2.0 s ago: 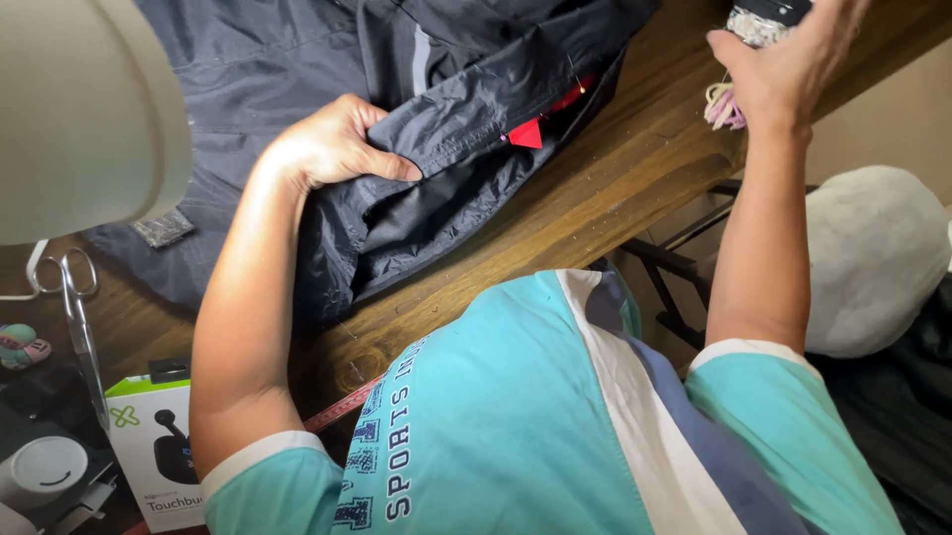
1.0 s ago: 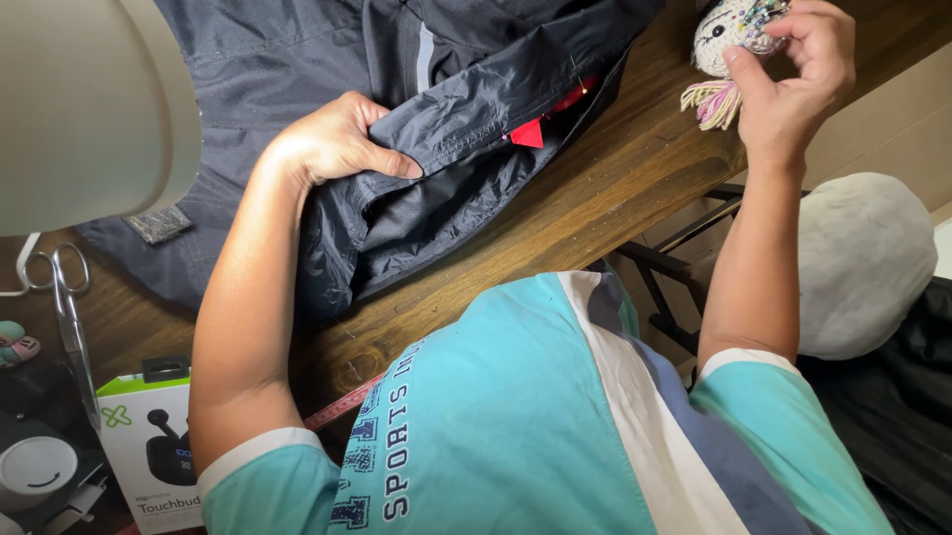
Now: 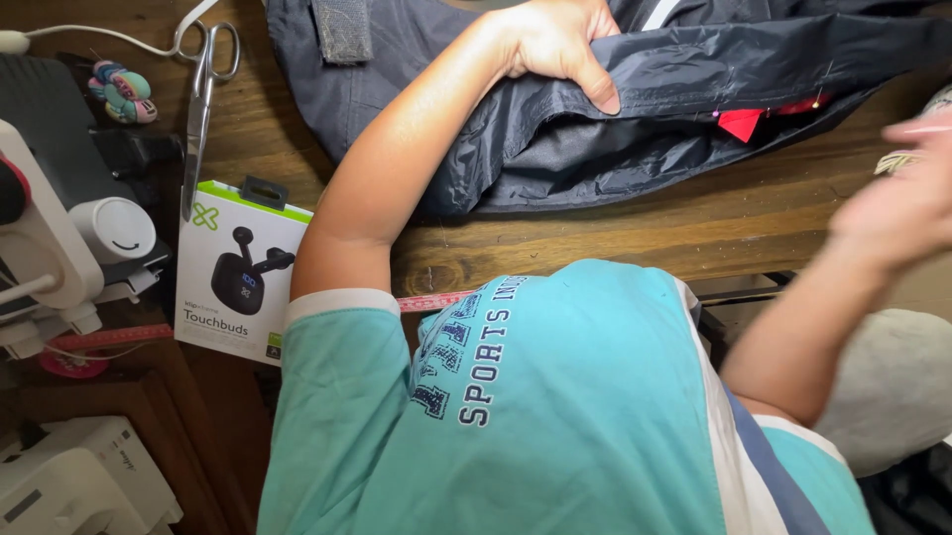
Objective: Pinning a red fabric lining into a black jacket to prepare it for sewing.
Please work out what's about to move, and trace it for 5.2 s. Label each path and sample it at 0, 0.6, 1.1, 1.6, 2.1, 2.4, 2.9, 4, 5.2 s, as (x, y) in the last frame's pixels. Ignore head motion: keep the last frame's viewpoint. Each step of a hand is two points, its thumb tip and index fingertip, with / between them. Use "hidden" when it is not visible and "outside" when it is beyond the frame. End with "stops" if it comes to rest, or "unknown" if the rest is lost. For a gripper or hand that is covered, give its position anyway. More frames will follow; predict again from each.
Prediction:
white-headed sewing pin: hidden (629, 111) (630, 123) (623, 129) (621, 133) (623, 131) (622, 128) (621, 129) (631, 132)
left hand: (611, 114)/(621, 92) (615, 112)/(623, 100) (616, 115)/(617, 97) (618, 113)/(617, 98) (619, 112)/(617, 99) (618, 114)/(617, 96) (618, 107)/(619, 98) (617, 112)/(610, 99) (568, 130)/(580, 106)
right hand: (908, 117)/(881, 120) (658, 102)/(669, 108) (645, 123)/(656, 128) (616, 153)/(621, 154) (610, 150)/(608, 144) (616, 148)/(615, 148) (610, 146)/(619, 141) (615, 148)/(609, 162) (637, 89)/(676, 35)

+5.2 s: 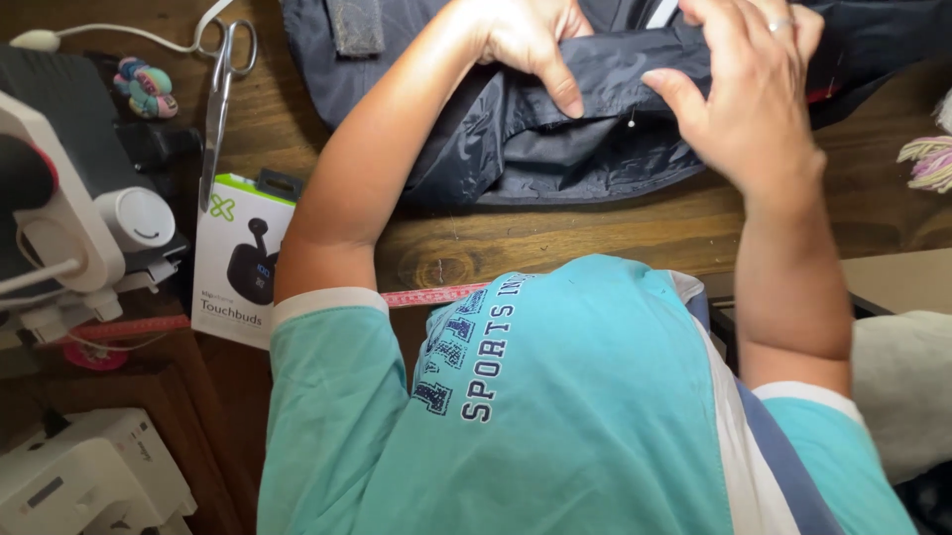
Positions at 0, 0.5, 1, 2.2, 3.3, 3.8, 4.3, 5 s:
black jacket with red lining: (625, 82) (632, 76) (622, 72) (601, 85) (613, 69) (617, 67) (611, 83) (600, 76)
left hand: (574, 117)/(586, 93) (537, 69)/(532, 70) (525, 100)/(506, 64) (544, 120)/(504, 107) (525, 116)/(515, 113) (530, 110)/(520, 106) (546, 99)/(537, 95) (545, 89)/(517, 83)
right hand: (642, 74)/(682, 18) (685, 49)/(691, 12) (684, 57)/(698, 32) (603, 125)/(603, 96) outside outside unknown

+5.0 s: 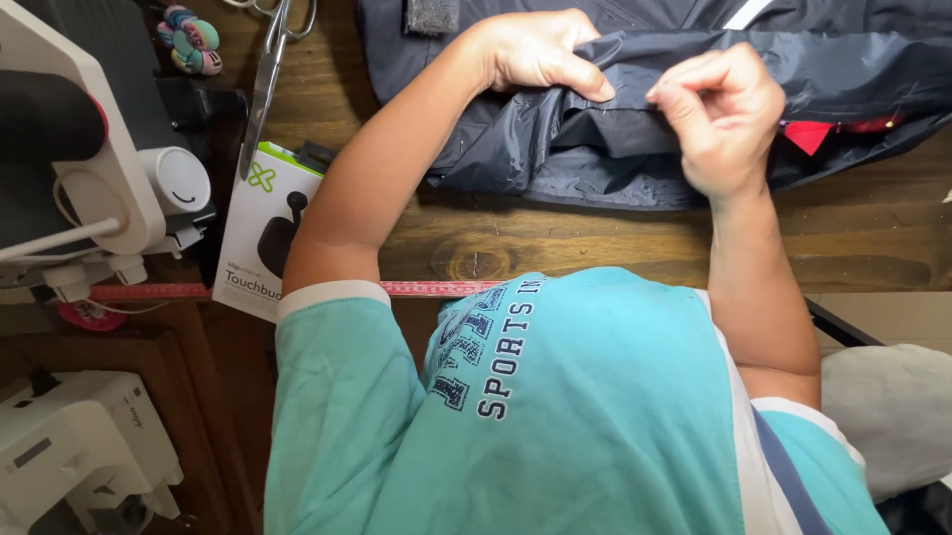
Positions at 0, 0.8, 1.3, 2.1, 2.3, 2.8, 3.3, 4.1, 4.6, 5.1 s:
blue-headed sewing pin: (649, 101) (649, 108) (633, 121) (644, 114) (644, 110) (640, 108) (649, 110) (639, 109) (643, 116) (653, 111)
left hand: (609, 95)/(581, 85) (607, 100)/(580, 86) (606, 102)/(588, 96) (607, 101)/(586, 94) (606, 101)/(583, 93) (608, 99)/(582, 89) (606, 101)/(583, 92) (600, 105)/(562, 79) stops
right hand: (660, 77)/(675, 89) (668, 90)/(686, 101) (627, 126)/(642, 132) (644, 126)/(653, 125) (646, 119)/(659, 121) (633, 128)/(642, 129) (645, 126)/(654, 125) (606, 135)/(615, 135) (601, 136)/(612, 135) (612, 134)/(623, 132)

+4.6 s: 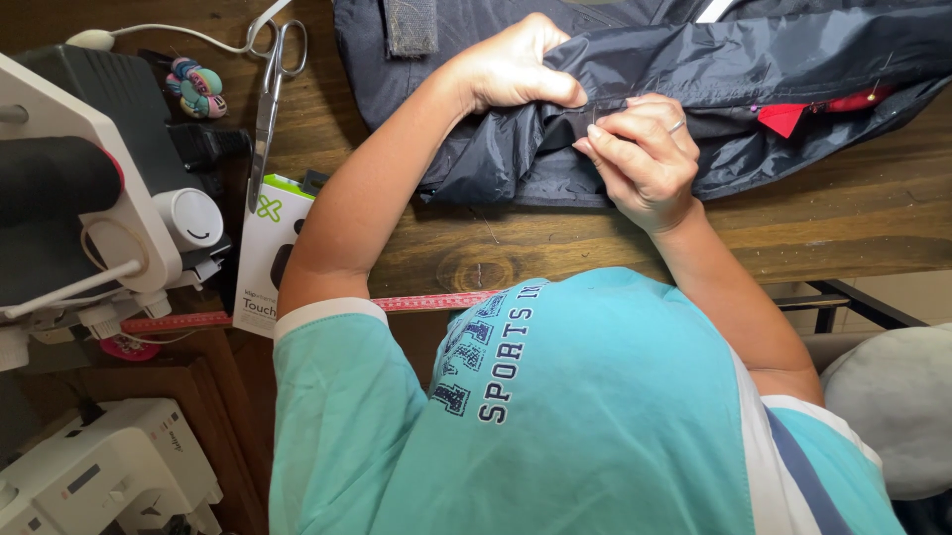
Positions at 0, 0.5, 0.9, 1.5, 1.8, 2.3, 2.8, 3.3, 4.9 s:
black jacket with red lining: (640, 82) (641, 81) (640, 81) (644, 82) (644, 83) (646, 80) (653, 83) stops
blue-headed sewing pin: (592, 122) (601, 116) (603, 121) (599, 117) (598, 117) (609, 138) stops
left hand: (581, 99)/(543, 79) (580, 103)/(542, 82) (579, 102)/(543, 83) (590, 82)/(558, 81) (590, 87)/(561, 85) (590, 91)/(567, 85) (590, 97)/(575, 92) (557, 172)/(558, 59) (454, 192)/(431, 167)
right hand: (580, 138)/(590, 136) (590, 135)/(601, 132) (594, 137)/(602, 133) (582, 134)/(589, 131) (580, 131)/(587, 130) (587, 135)/(617, 120) (620, 120)/(672, 30) (683, 97)/(691, 84) (788, 66)/(802, 52)

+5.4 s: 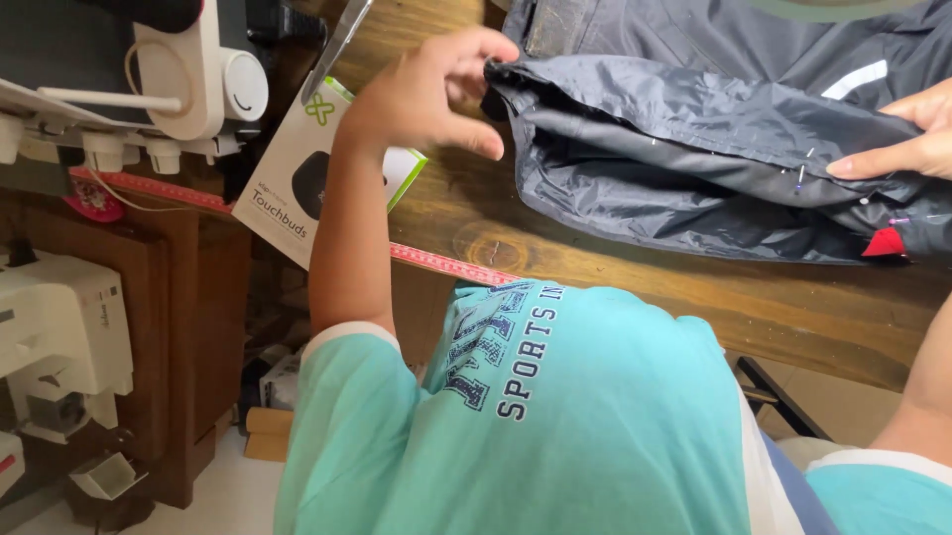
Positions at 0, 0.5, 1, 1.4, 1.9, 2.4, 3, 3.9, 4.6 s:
black jacket with red lining: (729, 126) (730, 122) (731, 118) (732, 125) (744, 115) (740, 113) (684, 118) (718, 109) (712, 114)
left hand: (502, 159)/(513, 62) (513, 38)/(500, 78) (539, 110)/(548, 101) (547, 122)/(531, 103) (530, 84)/(527, 86) (521, 94)/(499, 50) (467, 105)/(428, 46) (478, 95)/(474, 85) (292, 187)/(272, 182)

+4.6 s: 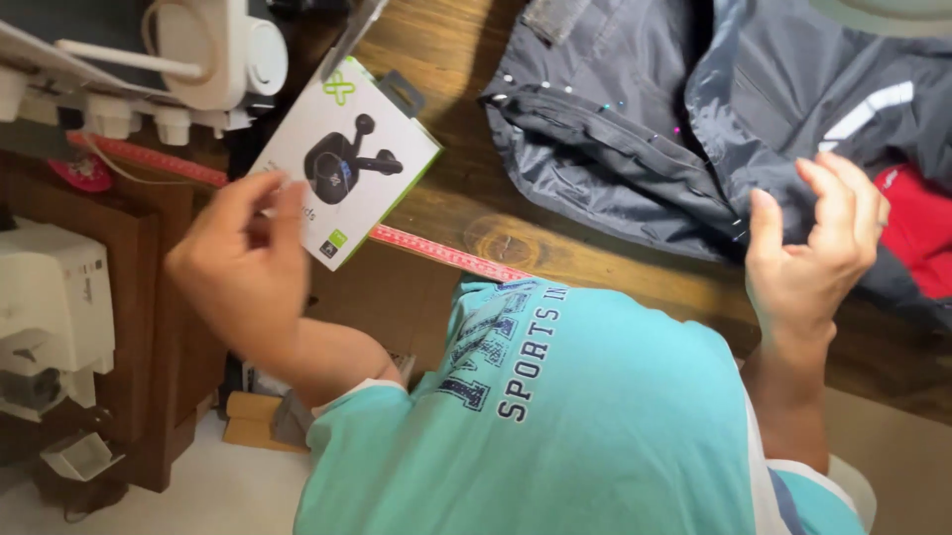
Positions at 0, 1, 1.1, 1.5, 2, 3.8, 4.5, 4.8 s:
black jacket with red lining: (736, 134) (744, 167) (740, 157) (739, 159) (740, 166) (711, 155) (700, 155) (699, 151)
left hand: (313, 181)/(292, 174) (510, 46)/(472, 74) (514, 39)/(491, 50) (583, 81)/(589, 20) (644, 44)/(694, 50) (664, 139)/(645, 98) (629, 161)/(632, 104) (621, 166)/(642, 101)
right hand: (759, 187)/(800, 165) (801, 265)/(829, 269) (791, 255)/(818, 255) (796, 225)/(835, 208) (694, 206)/(717, 210) (754, 167)/(752, 163) (734, 158)/(755, 156) (722, 156)/(760, 138)

